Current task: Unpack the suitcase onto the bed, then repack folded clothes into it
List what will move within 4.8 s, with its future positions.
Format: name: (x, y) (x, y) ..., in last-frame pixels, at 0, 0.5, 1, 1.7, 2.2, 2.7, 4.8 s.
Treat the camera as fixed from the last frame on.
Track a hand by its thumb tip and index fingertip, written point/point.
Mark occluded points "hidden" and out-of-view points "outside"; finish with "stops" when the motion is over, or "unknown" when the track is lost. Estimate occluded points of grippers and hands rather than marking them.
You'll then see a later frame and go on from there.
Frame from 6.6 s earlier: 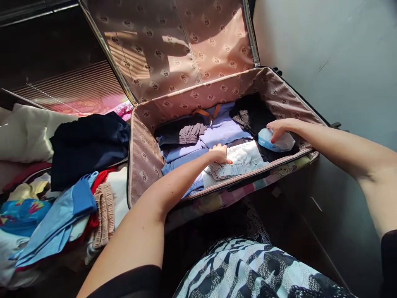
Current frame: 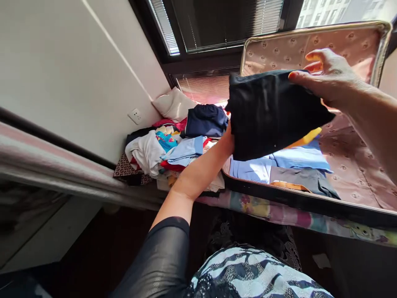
folded black garment: (274, 113) (197, 121) (184, 103) (206, 125) (206, 125) (209, 123) (212, 125)
black and yellow clothes bundle: (305, 138) (213, 114) (156, 106) (114, 110) (151, 141) stops
right hand: (290, 78)/(305, 58) (281, 129)/(285, 120) (297, 146)/(298, 142) (299, 156)/(297, 152) (302, 168)/(299, 163) (301, 168)/(297, 164) (304, 171)/(300, 165)

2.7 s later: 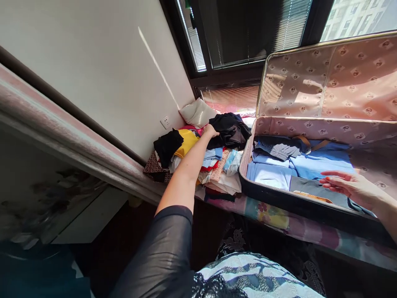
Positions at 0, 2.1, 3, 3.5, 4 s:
folded black garment: (230, 130) (231, 132) (193, 161) (198, 160) (201, 152)
folded dark gray garment: (323, 192) (323, 192) (323, 192) (323, 192) (330, 201)
left hand: (224, 133)/(215, 130) (232, 133)/(219, 125) (199, 149)/(195, 142) (211, 150)/(205, 143) (207, 157)/(203, 144)
right hand: (327, 179)/(322, 174) (330, 181)/(326, 176) (325, 181)/(327, 177) (318, 184)/(326, 182) (319, 197)/(317, 187)

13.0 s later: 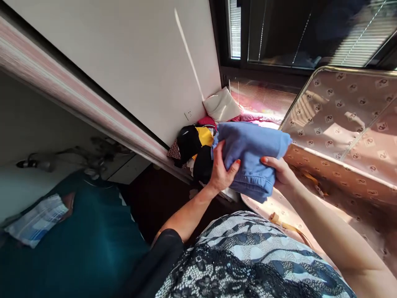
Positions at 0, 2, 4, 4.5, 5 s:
folded blue trousers: (250, 157) (216, 151) stops
tan suitcase strap with buckle: (315, 184) (318, 187) (338, 165) stops
left hand: (239, 162)/(225, 141) (248, 200)/(243, 201) stops
right hand: (257, 159)/(253, 150) (313, 192)/(314, 190) (334, 148)/(334, 148) (345, 158)/(344, 162) unknown

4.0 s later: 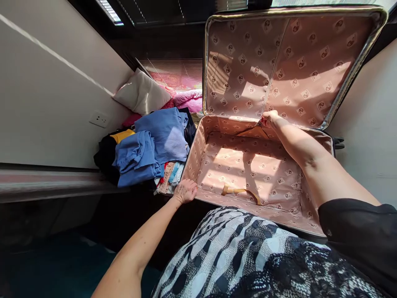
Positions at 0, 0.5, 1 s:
right hand: (254, 108)/(255, 108) (264, 115)/(265, 119) unknown

